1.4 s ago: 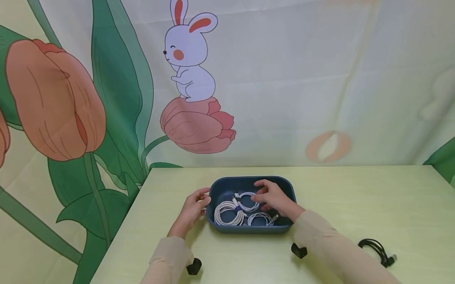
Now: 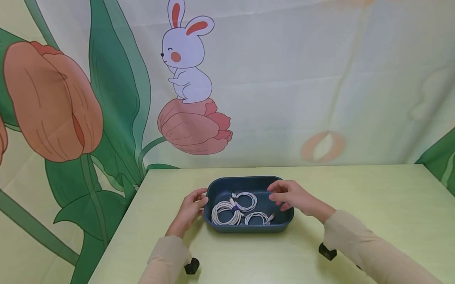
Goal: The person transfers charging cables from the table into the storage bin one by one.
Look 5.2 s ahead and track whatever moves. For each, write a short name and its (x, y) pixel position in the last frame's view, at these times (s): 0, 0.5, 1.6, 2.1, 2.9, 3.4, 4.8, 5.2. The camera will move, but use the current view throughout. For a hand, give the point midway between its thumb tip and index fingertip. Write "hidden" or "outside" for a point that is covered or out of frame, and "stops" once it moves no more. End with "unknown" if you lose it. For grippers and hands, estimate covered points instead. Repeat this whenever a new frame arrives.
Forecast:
right hand: (259, 188) (270, 189) (296, 193) (304, 197) (316, 206) (322, 209) (332, 216) (334, 219)

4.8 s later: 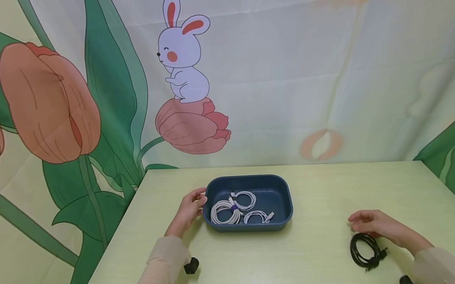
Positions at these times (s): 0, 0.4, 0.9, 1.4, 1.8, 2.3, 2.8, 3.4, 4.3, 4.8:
coiled black charging cable: (366, 250) (366, 250) (366, 250) (366, 250) (366, 251) (365, 250) (362, 248) (357, 246) (351, 239) (346, 234)
right hand: (331, 214) (333, 217) (334, 221) (334, 224) (334, 226) (334, 227) (336, 225) (335, 223) (332, 216) (330, 214)

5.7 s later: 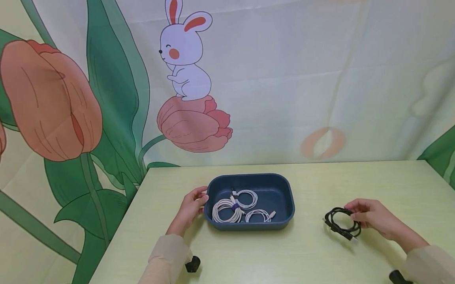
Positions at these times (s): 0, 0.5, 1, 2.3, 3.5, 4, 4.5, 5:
coiled black charging cable: (343, 222) (339, 218) (333, 212) (313, 203) (292, 192) (283, 193) (278, 193) (275, 192)
right hand: (329, 204) (326, 200) (321, 196) (305, 189) (286, 179) (279, 179) (273, 179) (269, 178)

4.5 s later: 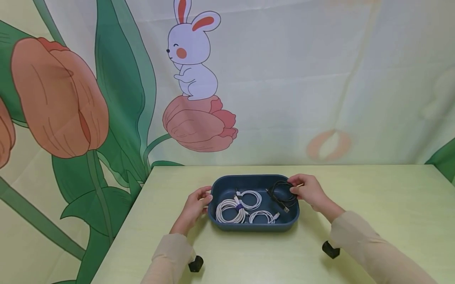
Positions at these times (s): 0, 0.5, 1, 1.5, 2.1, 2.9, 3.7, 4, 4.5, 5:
coiled black charging cable: (282, 194) (279, 193) (275, 193) (274, 195) (272, 198) (270, 197) (270, 199) stops
right hand: (278, 180) (274, 179) (268, 178) (266, 179) (263, 181) stops

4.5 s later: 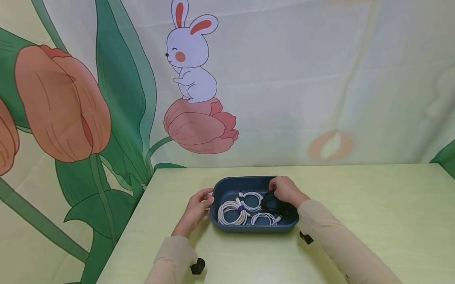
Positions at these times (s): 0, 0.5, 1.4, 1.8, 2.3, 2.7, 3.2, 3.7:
right hand: (263, 185) (263, 185) (256, 192) (256, 193) (260, 195) (260, 194) (260, 193) (265, 188)

